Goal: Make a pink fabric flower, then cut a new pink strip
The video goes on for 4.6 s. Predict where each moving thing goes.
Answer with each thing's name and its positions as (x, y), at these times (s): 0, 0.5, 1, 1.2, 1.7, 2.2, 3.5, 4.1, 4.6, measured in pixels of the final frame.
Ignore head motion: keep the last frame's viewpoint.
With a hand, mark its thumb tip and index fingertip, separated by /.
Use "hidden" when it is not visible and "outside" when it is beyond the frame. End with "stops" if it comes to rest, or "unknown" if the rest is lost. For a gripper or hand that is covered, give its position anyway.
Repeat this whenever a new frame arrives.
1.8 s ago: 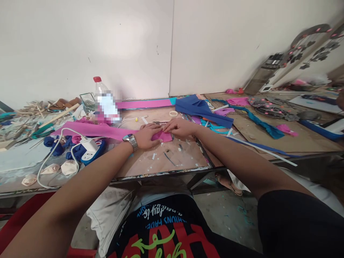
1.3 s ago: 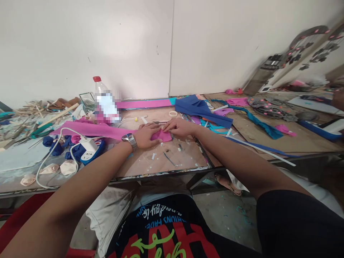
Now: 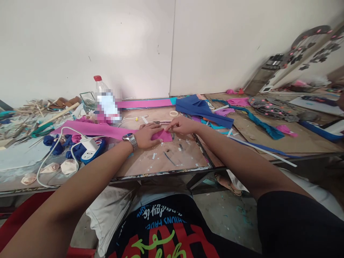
left hand: (163, 141)/(165, 128) (162, 141)/(166, 130) (162, 142)/(166, 133) (162, 142)/(166, 132) (162, 142)/(166, 133) (163, 140)/(166, 133) (156, 137)/(166, 133) stops

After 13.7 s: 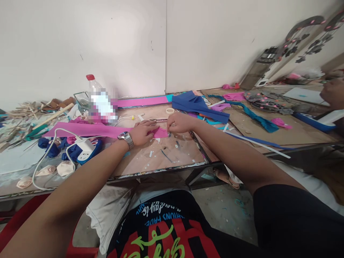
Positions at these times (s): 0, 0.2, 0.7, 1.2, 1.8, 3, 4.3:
left hand: (153, 134)/(160, 126) (153, 134)/(160, 127) (153, 134)/(159, 126) (153, 134)/(159, 126) (153, 132)/(158, 121) (154, 119)/(153, 120) (154, 119)/(155, 119)
right hand: (170, 129)/(168, 133) (168, 129)/(161, 131) (170, 129)/(167, 133) (166, 128)/(162, 127) (165, 129)/(159, 125) (159, 127)/(163, 128) (160, 132)/(157, 125)

